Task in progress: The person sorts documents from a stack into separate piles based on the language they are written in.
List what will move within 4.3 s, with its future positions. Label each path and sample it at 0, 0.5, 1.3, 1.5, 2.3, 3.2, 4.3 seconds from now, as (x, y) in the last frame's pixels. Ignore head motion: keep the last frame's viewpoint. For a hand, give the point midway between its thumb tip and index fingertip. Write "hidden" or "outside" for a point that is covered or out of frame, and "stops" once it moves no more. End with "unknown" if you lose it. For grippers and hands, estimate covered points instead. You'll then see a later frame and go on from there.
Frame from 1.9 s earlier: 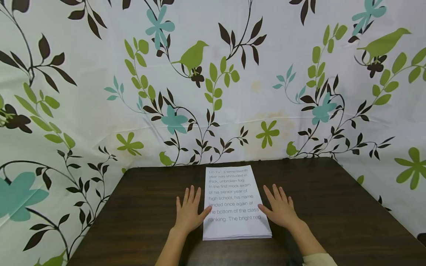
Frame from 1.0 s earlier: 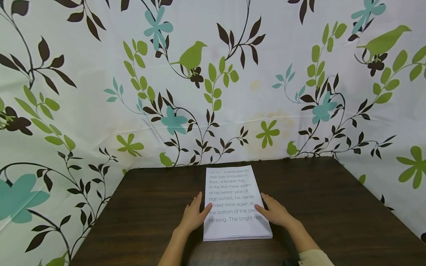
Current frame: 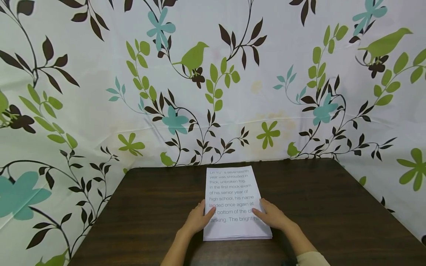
white sheet with English text: (234, 200) (233, 200) (234, 200) (233, 199) (221, 183) (184, 178) (167, 198)
left hand: (209, 207) (209, 206) (203, 209) (204, 211) (189, 198) (148, 194) (128, 213)
right hand: (257, 208) (255, 207) (259, 207) (258, 209) (248, 194) (212, 192) (191, 216)

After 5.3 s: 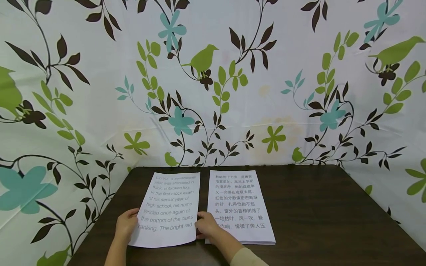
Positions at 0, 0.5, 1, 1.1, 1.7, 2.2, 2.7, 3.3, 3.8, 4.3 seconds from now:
left hand: (130, 219) (131, 214) (140, 201) (143, 199) (171, 194) (185, 193) (197, 198) (207, 207) (208, 209) (206, 204)
right hand: (192, 224) (195, 222) (206, 214) (210, 212) (229, 199) (242, 193) (256, 193) (264, 204) stops

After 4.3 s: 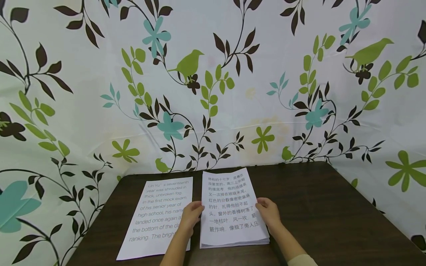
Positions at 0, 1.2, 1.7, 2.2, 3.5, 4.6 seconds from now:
white sheet with Chinese text: (230, 205) (232, 203) (240, 192) (260, 185) (295, 183) (298, 199)
left hand: (199, 208) (201, 216) (211, 205) (230, 196) (268, 197) (274, 212)
right hand: (257, 205) (261, 215) (272, 206) (294, 199) unknown

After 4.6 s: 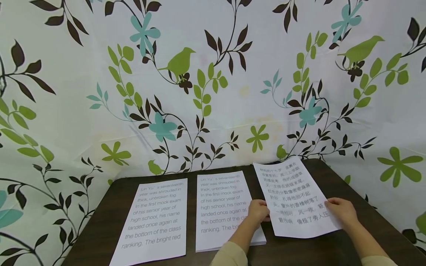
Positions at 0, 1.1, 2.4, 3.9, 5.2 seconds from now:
left hand: (270, 212) (264, 217) (249, 205) (195, 206) (195, 210)
right hand: (330, 206) (328, 208) (305, 189) (258, 206) (254, 212)

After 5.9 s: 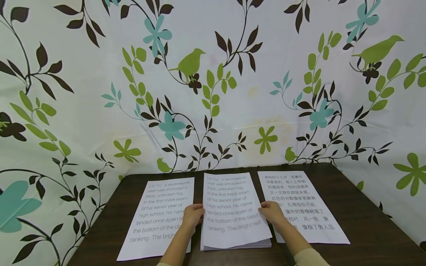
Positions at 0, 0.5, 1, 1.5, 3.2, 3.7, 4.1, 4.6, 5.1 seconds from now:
white sheet with English text: (232, 208) (232, 208) (225, 204) (213, 200) (168, 208) (164, 211) (163, 213) stops
left hand: (201, 211) (202, 214) (194, 211) (180, 205) (132, 213) unknown
right hand: (260, 211) (260, 213) (253, 209) (240, 205) (192, 213) (188, 219) (187, 221) (183, 224) (183, 224)

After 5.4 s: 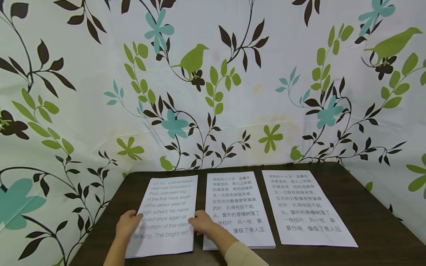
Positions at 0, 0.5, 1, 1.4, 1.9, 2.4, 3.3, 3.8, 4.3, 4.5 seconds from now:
left hand: (131, 217) (139, 212) (160, 204) (177, 201) (192, 202) (201, 206) (204, 207) (203, 206) (203, 211) (205, 214)
right hand: (186, 224) (187, 224) (203, 211) (218, 205) (240, 200) (257, 203) (260, 207) (261, 204) (263, 210) (262, 213)

